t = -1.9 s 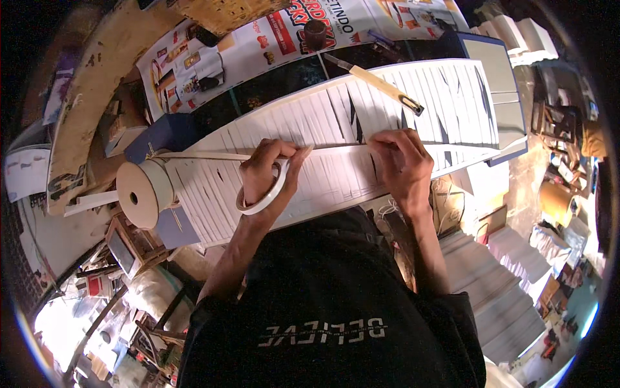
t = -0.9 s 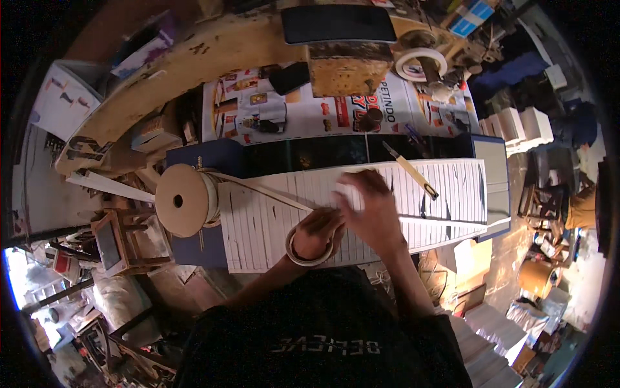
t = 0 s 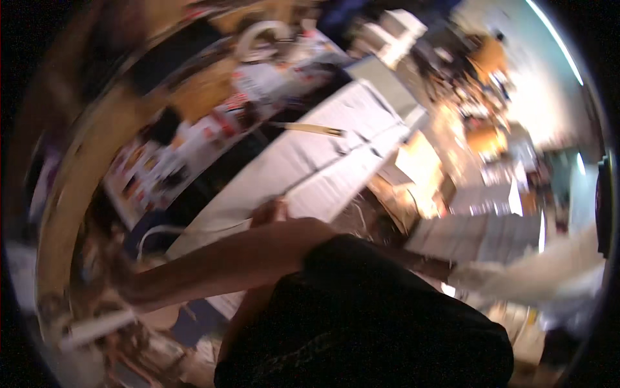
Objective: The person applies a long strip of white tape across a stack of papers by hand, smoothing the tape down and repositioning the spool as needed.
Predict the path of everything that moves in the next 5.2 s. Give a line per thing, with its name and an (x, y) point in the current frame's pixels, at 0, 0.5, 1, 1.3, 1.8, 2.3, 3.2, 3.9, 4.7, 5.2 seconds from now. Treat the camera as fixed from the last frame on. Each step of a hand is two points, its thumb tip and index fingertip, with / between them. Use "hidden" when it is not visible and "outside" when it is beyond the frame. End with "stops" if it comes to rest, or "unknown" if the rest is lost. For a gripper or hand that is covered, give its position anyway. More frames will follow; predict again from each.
cardboard spool of ribbon: (155, 308) (132, 282) (145, 284) stops
white tape roll: (272, 236) (277, 227) (257, 251) (246, 255) (212, 237) (252, 225) (279, 231) (284, 221) (275, 237) (275, 231)
long white ribbon strip: (281, 197) (283, 198) (278, 195) (270, 202) (258, 196) (304, 174) (312, 176) (323, 173) (306, 184) (312, 179)
left hand: (283, 210)/(277, 200) (278, 213)/(276, 203) (271, 215)/(268, 206) (266, 217)/(256, 205) (241, 208)/(231, 206) (280, 192)/(272, 192) (294, 191)/(290, 194) (305, 192)/(299, 187) (298, 202)/(287, 194) (291, 193)/(286, 194)
right hand: (159, 306)/(127, 258) (120, 303)/(107, 281) (294, 189)/(288, 180) (285, 194)/(283, 190) (272, 192)/(269, 187) (333, 162)/(327, 155) (338, 170)/(339, 158) (354, 159)/(355, 152) (330, 173)/(326, 165) (336, 173)/(333, 166)

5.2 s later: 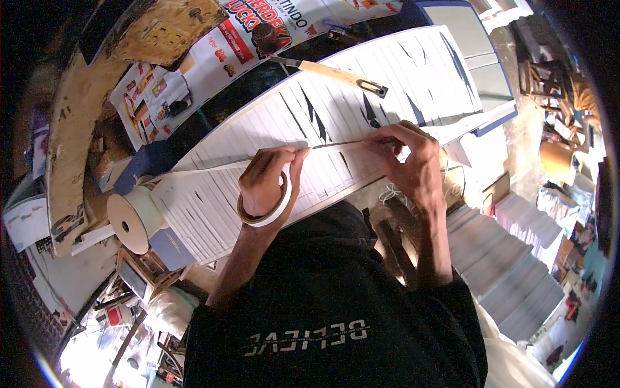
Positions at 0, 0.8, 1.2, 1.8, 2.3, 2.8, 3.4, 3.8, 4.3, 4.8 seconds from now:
cardboard spool of ribbon: (135, 220) (135, 220) (135, 222) (141, 227) (151, 235) (146, 244) stops
white tape roll: (265, 199) (319, 160) (329, 168) hidden hidden (268, 189) (275, 183) (299, 175) (302, 180) (299, 186)
long white ribbon strip: (337, 145) (325, 138) (235, 130) (226, 128) (205, 137) (314, 143) (356, 132) (369, 127) (369, 126) (354, 133)
left hand: (303, 155)/(294, 155) (338, 137)/(335, 120) (348, 152)/(347, 123) (350, 164)/(348, 135) (336, 167)/(333, 150) (304, 155)/(302, 149) (322, 155)/(314, 147) (340, 142)/(332, 139) (342, 141)/(334, 143) (340, 147)/(338, 139)
right hand: (374, 146)/(373, 136) (183, 196)/(111, 220) (162, 219)/(117, 221) (147, 223)/(117, 211) (135, 226)/(119, 214) (320, 155)/(308, 140) (397, 129)/(391, 119) (404, 129)/(400, 115) (404, 131)/(403, 116) (374, 136)/(369, 122)

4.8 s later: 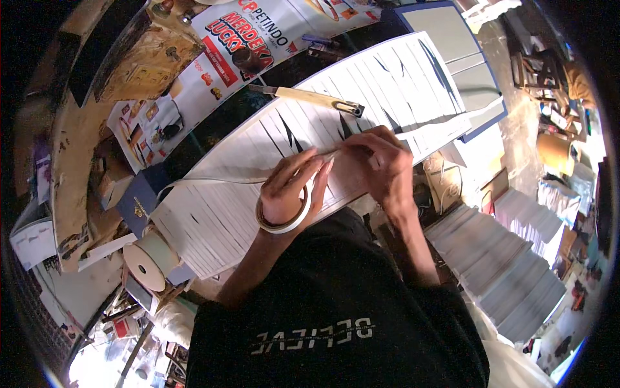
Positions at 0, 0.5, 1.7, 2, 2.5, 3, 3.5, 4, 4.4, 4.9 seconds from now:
white tape roll: (284, 208) (281, 211) (284, 219) (279, 206) (282, 194) (287, 196) (264, 195) (273, 191) (279, 191) (245, 200)
long white ribbon strip: (334, 152) (340, 150) (345, 157) (352, 149) (353, 143) (354, 142) (331, 146) (334, 142) (316, 144) (312, 146)
left hand: (322, 167)/(318, 161) (319, 171)/(316, 168) (328, 184)/(323, 180) (325, 168)/(318, 170) (325, 153)/(318, 152) (324, 151)/(317, 153) (311, 161)/(305, 152) (312, 152)/(302, 153) (312, 152)/(305, 152) (280, 160)/(273, 158)
right hand: (355, 153)/(348, 140) (369, 143)/(369, 133) (383, 141)/(381, 128) (385, 140)/(383, 127) (389, 138)/(387, 127) (376, 138)/(374, 126) (367, 145)/(362, 130) (366, 143)/(362, 131) (346, 146)/(339, 134) (351, 149)/(345, 137)

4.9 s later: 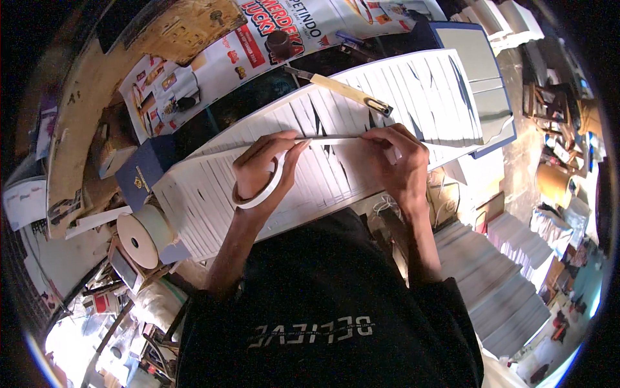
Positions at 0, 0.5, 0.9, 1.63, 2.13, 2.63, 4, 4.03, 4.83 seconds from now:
cardboard spool of ribbon: (144, 238) (144, 238) (144, 238) (144, 238) (144, 238) (144, 238) (138, 245) (139, 244) (151, 253)
white tape roll: (259, 181) (271, 184) (215, 190) (214, 189) (217, 184) (220, 188) (254, 160) (257, 163) (230, 204)
long white ribbon strip: (334, 138) (323, 138) (288, 144) (292, 143) (282, 142) (285, 141) (283, 131) (284, 132) (252, 171)
left hand: (300, 146)/(294, 143) (307, 145)/(301, 143) (258, 158)/(250, 152) (258, 161)/(252, 158) (257, 155)/(258, 148) (258, 152)/(253, 151) (290, 144)/(285, 133) (285, 144)/(280, 134) (246, 185)/(241, 178)
right hand: (370, 147)/(367, 133) (348, 142)/(345, 131) (332, 139)/(331, 131) (337, 141)/(334, 130) (316, 142)/(329, 131) (318, 142)/(333, 132) (167, 258)/(124, 235) (162, 264)/(122, 233) (158, 225)/(155, 196)

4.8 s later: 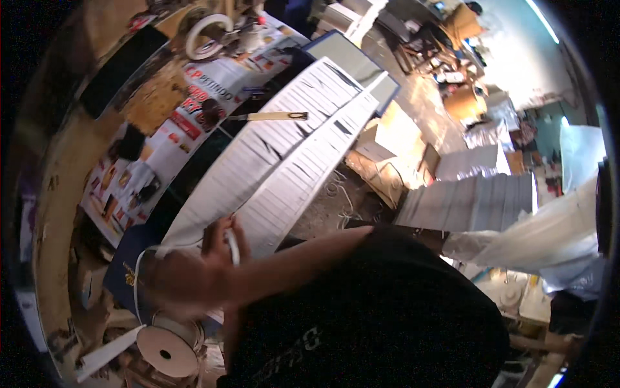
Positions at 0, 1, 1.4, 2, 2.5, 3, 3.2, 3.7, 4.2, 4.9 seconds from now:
white tape roll: (231, 247) (163, 320) (198, 290) (275, 223) (290, 209) (287, 226) (284, 219) (286, 215) (275, 239) (262, 253)
long white ribbon strip: (237, 210) (229, 239) (200, 154) (336, 116) (304, 158) (305, 168) (304, 165) (302, 164) (287, 181) (285, 182)
left hand: (237, 225)/(231, 221) (185, 278)/(184, 286) (105, 230)/(101, 245) (299, 168)/(286, 172) (307, 171)/(299, 173) (299, 183)/(292, 184) (292, 176)/(287, 183) (292, 174)/(288, 183) (283, 197)/(272, 195) (264, 208)/(260, 213)
right hand: (170, 300)/(157, 272) (246, 235)/(250, 226) (238, 142)/(238, 121) (430, 51)/(436, 47) (318, 154)/(306, 146) (319, 149)/(312, 143) (318, 152)/(314, 145) (315, 157)/(313, 149) (309, 163)/(302, 158) (311, 159)/(305, 154)

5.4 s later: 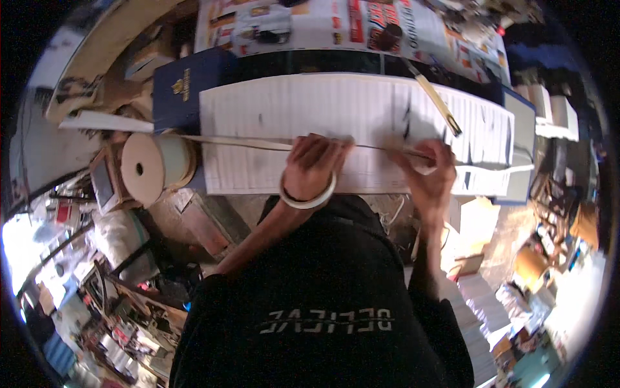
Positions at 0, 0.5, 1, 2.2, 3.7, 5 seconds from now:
cardboard spool of ribbon: (155, 166) (153, 164) (147, 137) (158, 121) stops
white tape roll: (307, 187) (326, 177) (319, 190) (306, 179) (314, 174) (294, 182)
long white ribbon strip: (370, 147) (255, 136) (314, 147) (377, 149) (380, 148) (357, 150)
left hand: (343, 150)/(340, 145) (349, 159)/(347, 146) (347, 178)/(351, 162) (356, 159)/(353, 142) (363, 153)/(363, 144) (337, 162)/(333, 137)
right hand: (397, 157)/(417, 147) (143, 151)/(153, 123) (151, 118)/(175, 92) (404, 153)/(405, 143) (417, 161)/(399, 147) (388, 148)/(383, 136)

